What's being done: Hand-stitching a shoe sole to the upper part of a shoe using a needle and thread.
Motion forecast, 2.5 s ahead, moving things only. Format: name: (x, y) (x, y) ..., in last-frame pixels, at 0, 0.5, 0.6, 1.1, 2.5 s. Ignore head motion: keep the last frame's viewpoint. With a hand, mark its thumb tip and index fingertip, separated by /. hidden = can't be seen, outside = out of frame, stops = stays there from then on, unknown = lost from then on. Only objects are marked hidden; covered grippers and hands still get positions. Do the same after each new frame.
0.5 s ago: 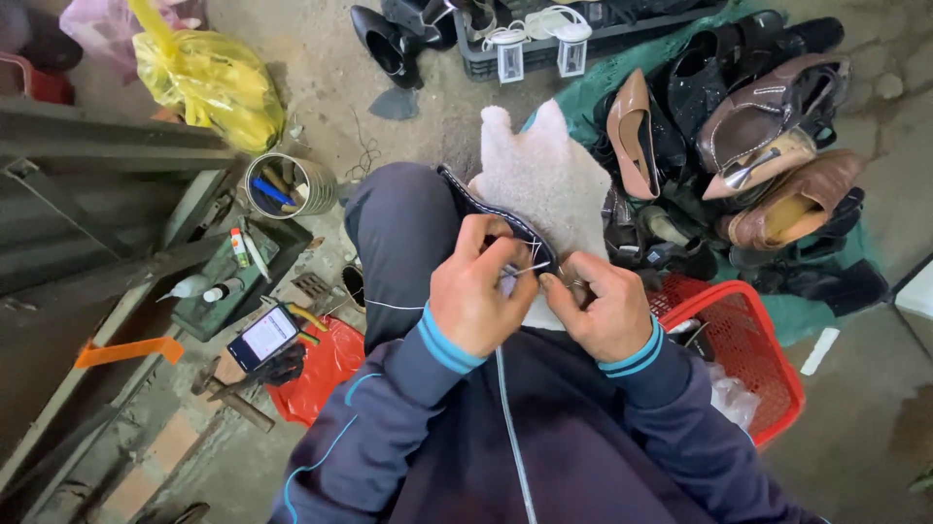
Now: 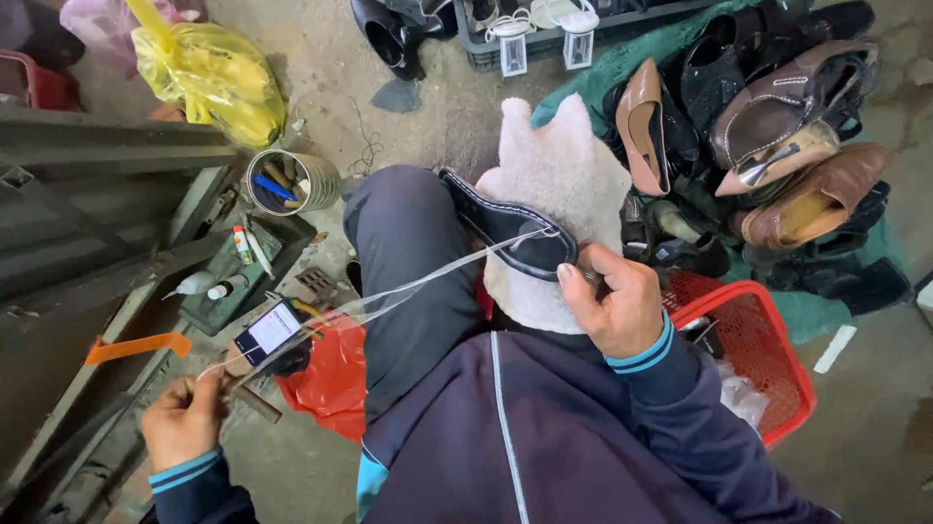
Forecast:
white thread: (415, 284) (520, 241) (537, 242) (614, 231) (421, 282)
stitching awl needle: (589, 274) (593, 282) (592, 282) (684, 208) hidden
left hand: (224, 370)/(225, 401) (495, 269)/(487, 231) (530, 266)/(528, 238) (539, 279)/(554, 255) (543, 275)/(557, 255)
right hand: (566, 268)/(592, 294) (567, 272)/(580, 293) (568, 273)/(581, 292) (726, 184)/(699, 209) (553, 290)/(579, 294)

